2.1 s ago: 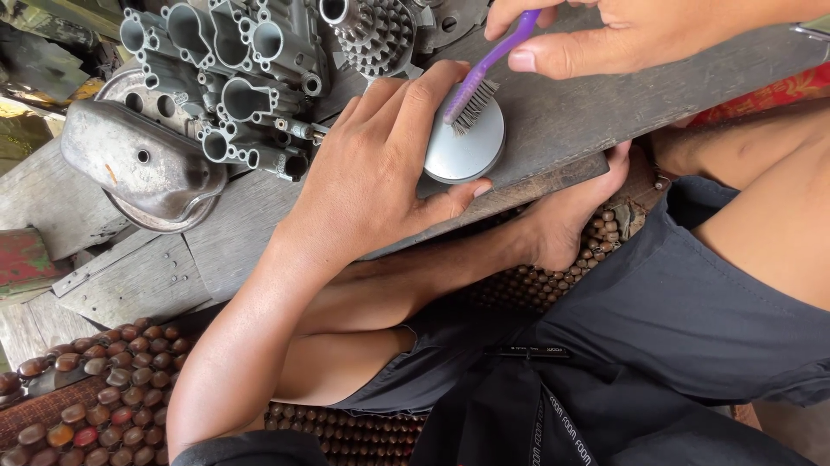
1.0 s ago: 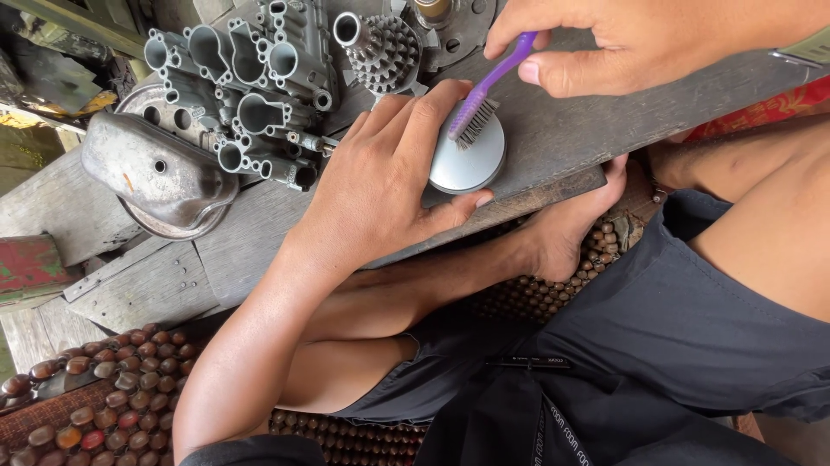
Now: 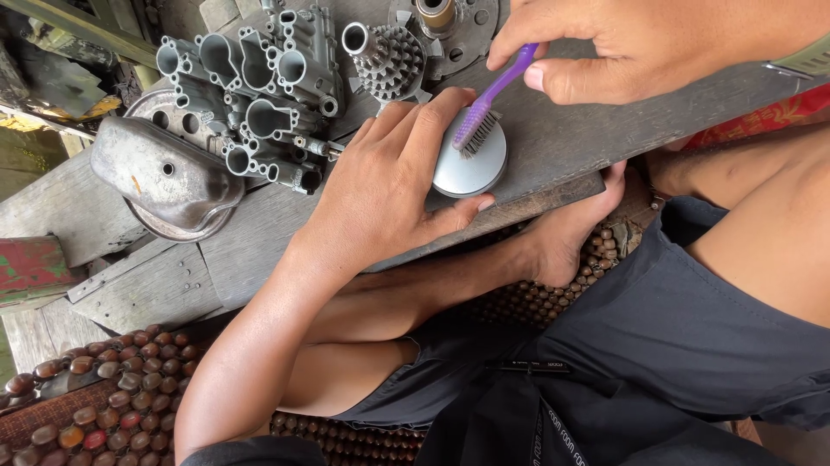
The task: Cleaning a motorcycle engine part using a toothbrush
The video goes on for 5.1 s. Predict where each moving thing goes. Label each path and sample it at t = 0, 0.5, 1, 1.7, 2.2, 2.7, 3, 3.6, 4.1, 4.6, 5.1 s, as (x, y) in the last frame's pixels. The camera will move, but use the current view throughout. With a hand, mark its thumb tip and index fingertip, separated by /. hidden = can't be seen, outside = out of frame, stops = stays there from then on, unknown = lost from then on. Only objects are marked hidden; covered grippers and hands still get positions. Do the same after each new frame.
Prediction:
purple toothbrush: (520, 61) (520, 56) (521, 75) (514, 72) (516, 62) (520, 72) (523, 64) (526, 48) (529, 35) (531, 54) (534, 35)
right hand: (537, 75)/(493, 57) (533, 71)/(496, 53) (532, 91)/(496, 72) (526, 89)/(488, 66) (530, 80)/(491, 56) (533, 93)/(490, 69) (535, 91)/(494, 69) (538, 72)/(496, 51) (542, 65)/(499, 47) (537, 76)/(500, 57) (540, 67)/(501, 46)

